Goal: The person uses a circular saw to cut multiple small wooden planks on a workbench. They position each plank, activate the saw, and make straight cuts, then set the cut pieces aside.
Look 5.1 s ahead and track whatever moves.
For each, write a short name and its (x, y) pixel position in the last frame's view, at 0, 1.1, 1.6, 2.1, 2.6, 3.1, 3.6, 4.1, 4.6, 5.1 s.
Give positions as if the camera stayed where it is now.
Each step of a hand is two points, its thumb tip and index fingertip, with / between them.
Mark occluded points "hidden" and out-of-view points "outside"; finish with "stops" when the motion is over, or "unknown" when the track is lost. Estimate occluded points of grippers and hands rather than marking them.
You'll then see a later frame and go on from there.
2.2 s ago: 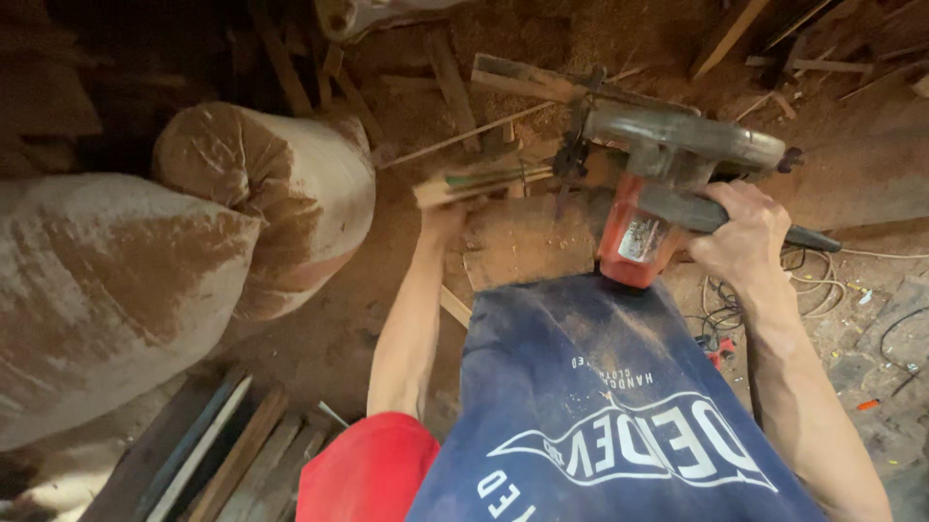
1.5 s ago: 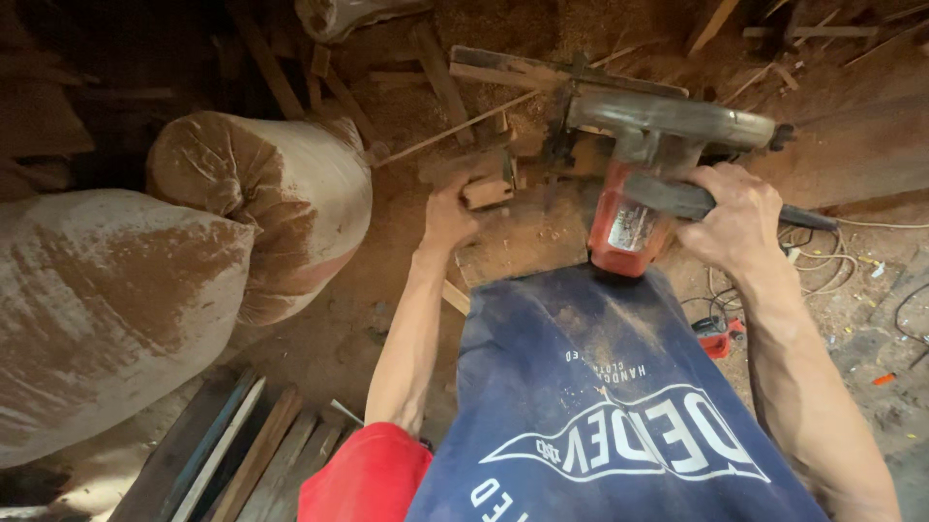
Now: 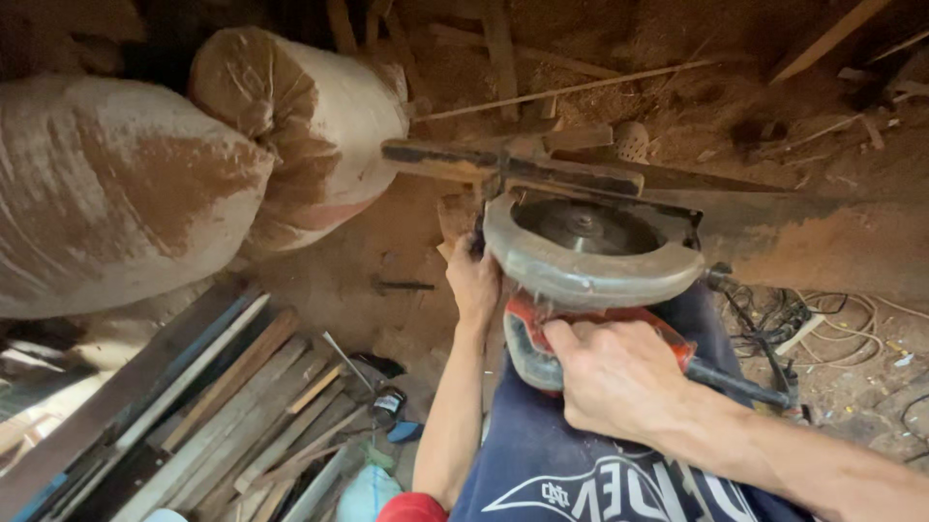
red and silver circular saw: (584, 261) (574, 263) (568, 263) (564, 264) (558, 264) stops
bundle of short wooden planks with a green edge: hidden (531, 164) (537, 161) (539, 160) (546, 159) (556, 160) (545, 161) (539, 162) (544, 165) (549, 165)
right hand: (577, 376)/(558, 336) (564, 379)/(554, 342) (549, 375)/(543, 339) (537, 373)/(535, 341) (533, 374)/(527, 337) (533, 372)/(525, 335) (538, 371)/(535, 343) (531, 374)/(522, 328) (523, 368)/(523, 339) (521, 368)/(520, 335)

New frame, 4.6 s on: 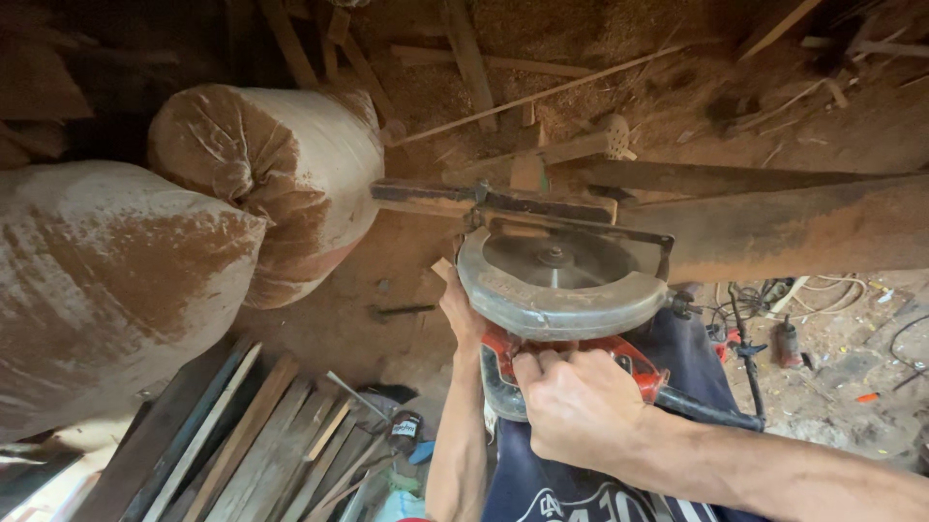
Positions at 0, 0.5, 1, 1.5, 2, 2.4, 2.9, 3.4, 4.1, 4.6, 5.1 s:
red and silver circular saw: (557, 294) (557, 294) (524, 290) (599, 304) (677, 239) (687, 238) (676, 233) (672, 241) (671, 240) (677, 306) (611, 304)
bundle of short wooden planks with a green edge: (525, 183) (530, 182) (528, 193) (527, 206) (525, 220) (535, 234) (525, 221) (507, 216) (511, 224) (501, 218) hidden
left hand: (475, 273)/(469, 267) (478, 273)/(471, 259) (446, 269)/(439, 265) (453, 269)/(421, 232) (503, 249)/(504, 223) (511, 251)/(502, 216) (510, 228)/(482, 205) (494, 211)/(476, 212) (484, 222)/(486, 217) (478, 228)/(468, 216) (500, 270)/(502, 262)
right hand: (544, 404)/(539, 375) (542, 404)/(535, 370) (529, 392)/(510, 355) (654, 405)/(622, 360) (683, 292)/(685, 261) (687, 290)/(691, 260) (685, 291)/(689, 257) (682, 295)/(682, 265) (672, 295)/(675, 260) (679, 385)/(671, 335) (624, 405)/(601, 369)

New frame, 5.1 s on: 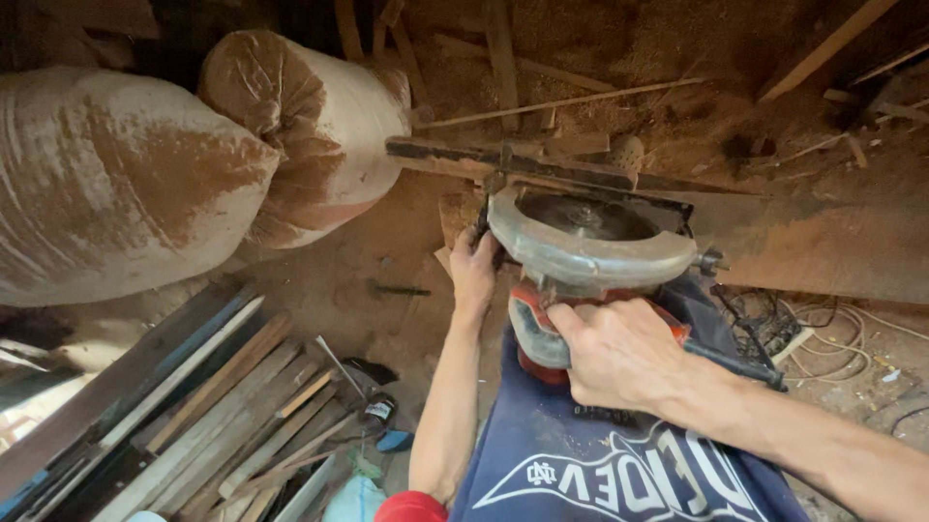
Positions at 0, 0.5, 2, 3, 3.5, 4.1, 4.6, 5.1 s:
red and silver circular saw: (584, 258) (577, 255) (555, 249) (553, 249) (554, 252) (550, 253) (549, 250) (507, 240)
bundle of short wooden planks with a green edge: hidden hidden (538, 166) (541, 164) (525, 198) (523, 200) (532, 201) (548, 201)
left hand: (492, 237)/(496, 234) (481, 236)/(472, 241) (478, 242)/(472, 237) (469, 241)/(462, 234) (473, 242)/(468, 241) (484, 242)/(475, 229) (477, 241)/(475, 233) (438, 242)/(432, 244)
right hand: (581, 356)/(564, 319) (572, 359)/(563, 327) (530, 351)/(528, 327) (534, 354)/(524, 320) (537, 356)/(532, 324) (526, 355)/(519, 317) (524, 350)/(517, 315) (514, 338)/(502, 306)

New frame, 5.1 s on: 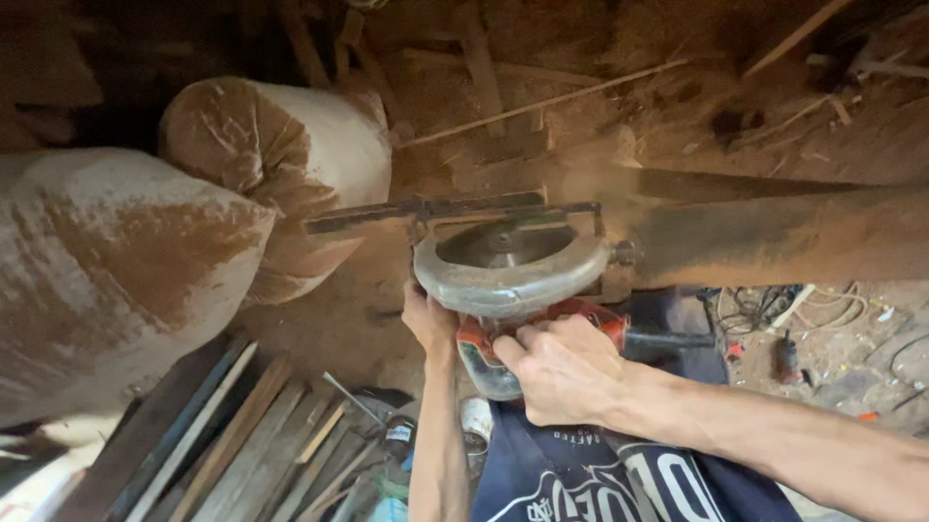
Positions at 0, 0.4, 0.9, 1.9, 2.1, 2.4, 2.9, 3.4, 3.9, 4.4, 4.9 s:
red and silver circular saw: (511, 281) (584, 291) (656, 247) (635, 237) (636, 236) (641, 217) (656, 214) (611, 357) (565, 369) (586, 359) (605, 374)
bundle of short wooden planks with a green edge: (540, 218) (497, 287) (505, 223) (433, 250) (441, 270) (453, 301) (473, 354) (444, 350) hidden hidden hidden
left hand: (434, 274)/(428, 274) (451, 287)/(446, 261) (500, 255)/(490, 224) (390, 325)/(373, 337) (423, 366)/(427, 354) (466, 387)/(468, 375) (502, 396)/(504, 386) (528, 373)/(537, 357) (543, 434)/(522, 420) (565, 381)/(564, 363) (561, 368)/(551, 347)
right hand: (532, 382)/(514, 350) (653, 404)/(601, 349) (673, 322)/(673, 287) (661, 282)/(656, 249) (661, 269)/(663, 230) (661, 243)/(672, 209) (677, 227)/(697, 206) (616, 369)/(605, 343) (583, 401)/(567, 378) (570, 396)/(566, 369) (622, 417)/(643, 403)

